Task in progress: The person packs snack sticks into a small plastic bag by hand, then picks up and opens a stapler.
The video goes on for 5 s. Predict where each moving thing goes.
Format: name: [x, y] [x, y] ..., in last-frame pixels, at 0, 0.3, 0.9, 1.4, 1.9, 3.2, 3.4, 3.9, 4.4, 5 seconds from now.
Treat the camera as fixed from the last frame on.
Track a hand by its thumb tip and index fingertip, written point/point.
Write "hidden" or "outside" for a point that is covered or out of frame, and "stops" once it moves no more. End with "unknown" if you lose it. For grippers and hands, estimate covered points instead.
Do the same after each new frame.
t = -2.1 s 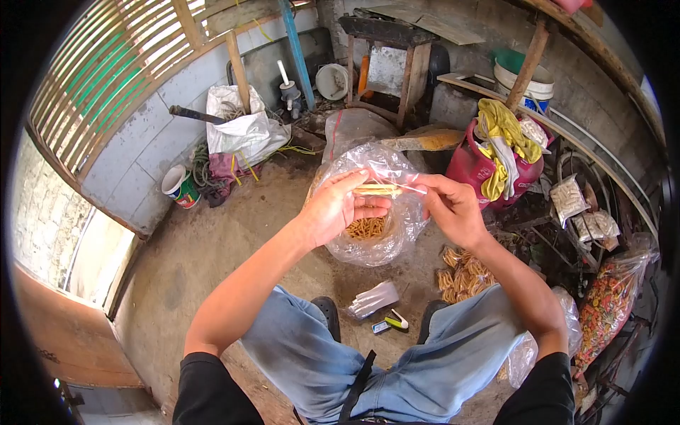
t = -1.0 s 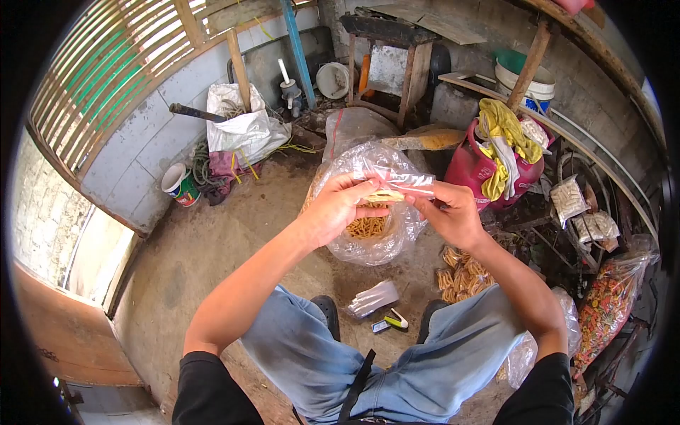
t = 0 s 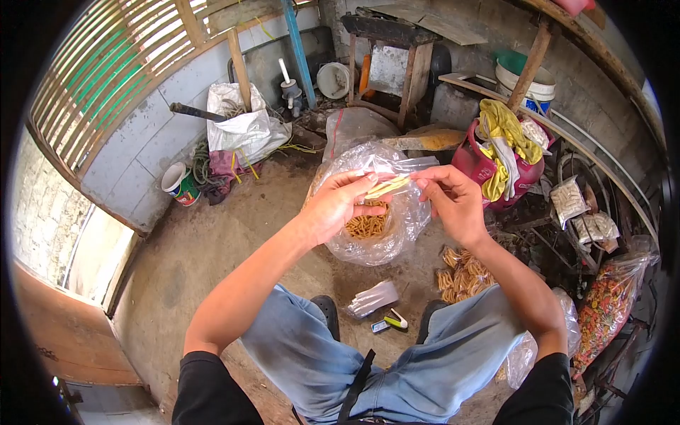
small clear plastic bag: [395, 178] [396, 180] [396, 186] [389, 193] [390, 215] [349, 194] [343, 188] [348, 178] [353, 174] [361, 173]
left hand: [372, 173]/[388, 173] [378, 183]/[387, 179] [375, 183]/[383, 177] [371, 188]/[381, 184] [379, 222]/[384, 207] [327, 185]/[339, 186] [318, 178]/[332, 182] [318, 168]/[333, 173] [325, 161]/[339, 167] [334, 159]/[349, 168]
right hand: [421, 183]/[417, 177] [423, 185]/[421, 178] [415, 195]/[412, 185] [409, 205]/[404, 195] [409, 226]/[404, 215] [383, 206]/[384, 203] [375, 219]/[373, 217] [368, 221]/[365, 219] stops

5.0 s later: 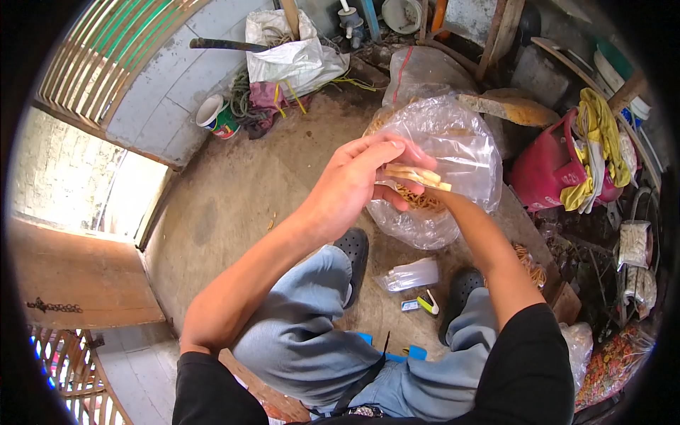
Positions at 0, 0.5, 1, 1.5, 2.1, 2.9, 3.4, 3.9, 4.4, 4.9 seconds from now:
small clear plastic bag: [436, 170] [434, 171] [444, 183] [453, 227] [470, 254] [484, 268] [493, 285] [497, 296] [498, 297] [507, 276]
few yellow snack sticks: hidden hidden [520, 157] [540, 248] [504, 265] [507, 275] [506, 288] [529, 317] [516, 295] [497, 273]
left hand: [397, 139]/[418, 156] [396, 145]/[419, 165] [398, 155]/[425, 177] [410, 193]/[430, 217] [434, 211]/[457, 230] [455, 220]/[473, 242] [453, 226]/[486, 238] [453, 230]/[489, 255] [457, 245]/[493, 271] [450, 230]/[502, 237]
right hand: [423, 185]/[421, 181] [434, 173]/[431, 167] [537, 176]/[534, 160] [556, 276]/[563, 256] [530, 292]/[536, 276] [528, 301]/[539, 287] [561, 328]/[580, 318] [576, 351]/[601, 330] [551, 328]/[558, 318] [523, 321]/[548, 297]

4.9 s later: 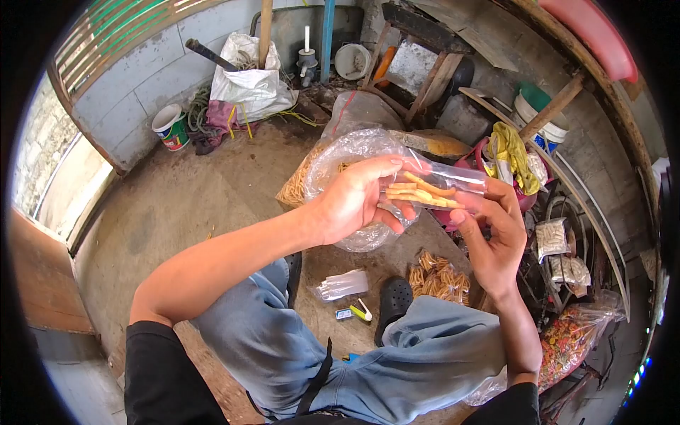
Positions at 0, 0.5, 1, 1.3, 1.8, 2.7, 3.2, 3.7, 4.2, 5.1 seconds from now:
small clear plastic bag: [433, 187] [434, 190] [432, 190] [432, 190] [431, 187] [434, 187] [431, 194] [420, 182] [384, 159] [376, 149]
left hand: [398, 157]/[426, 172] [400, 163]/[425, 170] [400, 164]/[426, 171] [400, 165]/[423, 172] [399, 163]/[423, 172] [403, 161]/[428, 169] [406, 172]/[426, 178] [395, 166]/[406, 173] [355, 145]/[367, 150] [351, 135]/[361, 140]
right hand: [453, 218]/[462, 196] [476, 201]/[463, 205] [464, 213]/[456, 211] [469, 206]/[458, 211] [484, 193]/[458, 208] [485, 195]/[449, 195] [466, 209]/[444, 193] [495, 170]/[466, 180] [363, 196]/[361, 192] [343, 198]/[343, 190]

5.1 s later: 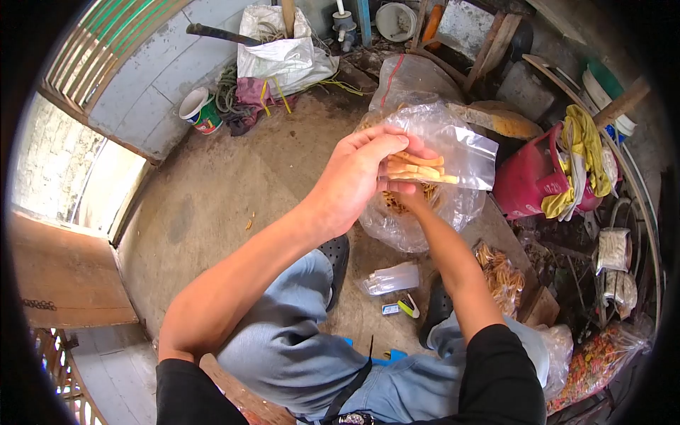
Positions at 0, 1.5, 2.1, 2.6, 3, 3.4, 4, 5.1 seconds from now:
small clear plastic bag: [439, 159] hidden [442, 162] [444, 164] [445, 158] [454, 169] [475, 209] [489, 234]
few yellow snack sticks: hidden hidden hidden hidden hidden hidden [567, 238] [487, 227]

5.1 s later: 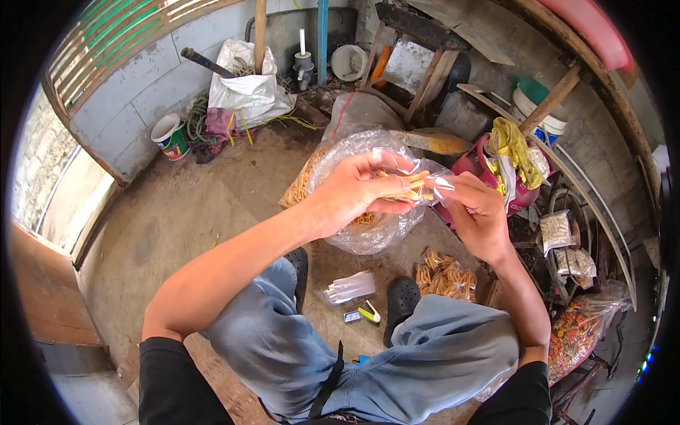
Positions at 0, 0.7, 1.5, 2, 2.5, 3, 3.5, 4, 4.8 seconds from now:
small clear plastic bag: [414, 183] [401, 172] [372, 149] [370, 141] [367, 147] [379, 150] [403, 174] [412, 185] [414, 181]
few yellow snack sticks: hidden hidden hidden hidden hidden [442, 151] [445, 172] [417, 182] [406, 177]
left hand: [403, 182]/[411, 172] [400, 180]/[403, 160] [360, 154]/[362, 139] [358, 148]/[360, 135] [354, 153]/[356, 140] [364, 157]/[368, 142] [385, 185]/[390, 162] [405, 203]/[409, 169] [411, 193]/[412, 168]
right hand: [447, 196]/[436, 179] [447, 204]/[421, 181] [364, 198]/[361, 194] [360, 181]/[360, 173] [364, 194]/[367, 194] [460, 158]/[454, 151] [472, 183]/[463, 172] [443, 186]/[436, 177] [443, 186]/[441, 177]

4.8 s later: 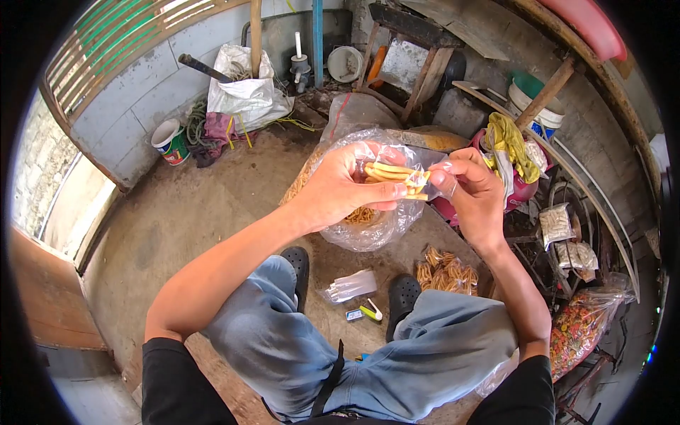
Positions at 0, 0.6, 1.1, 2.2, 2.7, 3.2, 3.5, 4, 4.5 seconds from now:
small clear plastic bag: [405, 175] [405, 174] [402, 178] [358, 152] [358, 155] [349, 153] [347, 149] [348, 153] [370, 145]
left hand: [402, 186]/[402, 163] [387, 160]/[396, 158] [378, 147]/[394, 159] [326, 122]/[342, 137] [327, 123]/[340, 140] [315, 121]/[330, 139] [312, 119]/[327, 136] [316, 122]/[330, 138] [334, 115]/[354, 130]
right hand: [435, 179]/[432, 170] [447, 164]/[423, 167] [462, 173]/[419, 157] [373, 197]/[370, 196] [368, 196]/[368, 193] [366, 189]/[366, 186] [363, 186]/[363, 183] [365, 176]/[363, 172] [462, 136]/[454, 126]

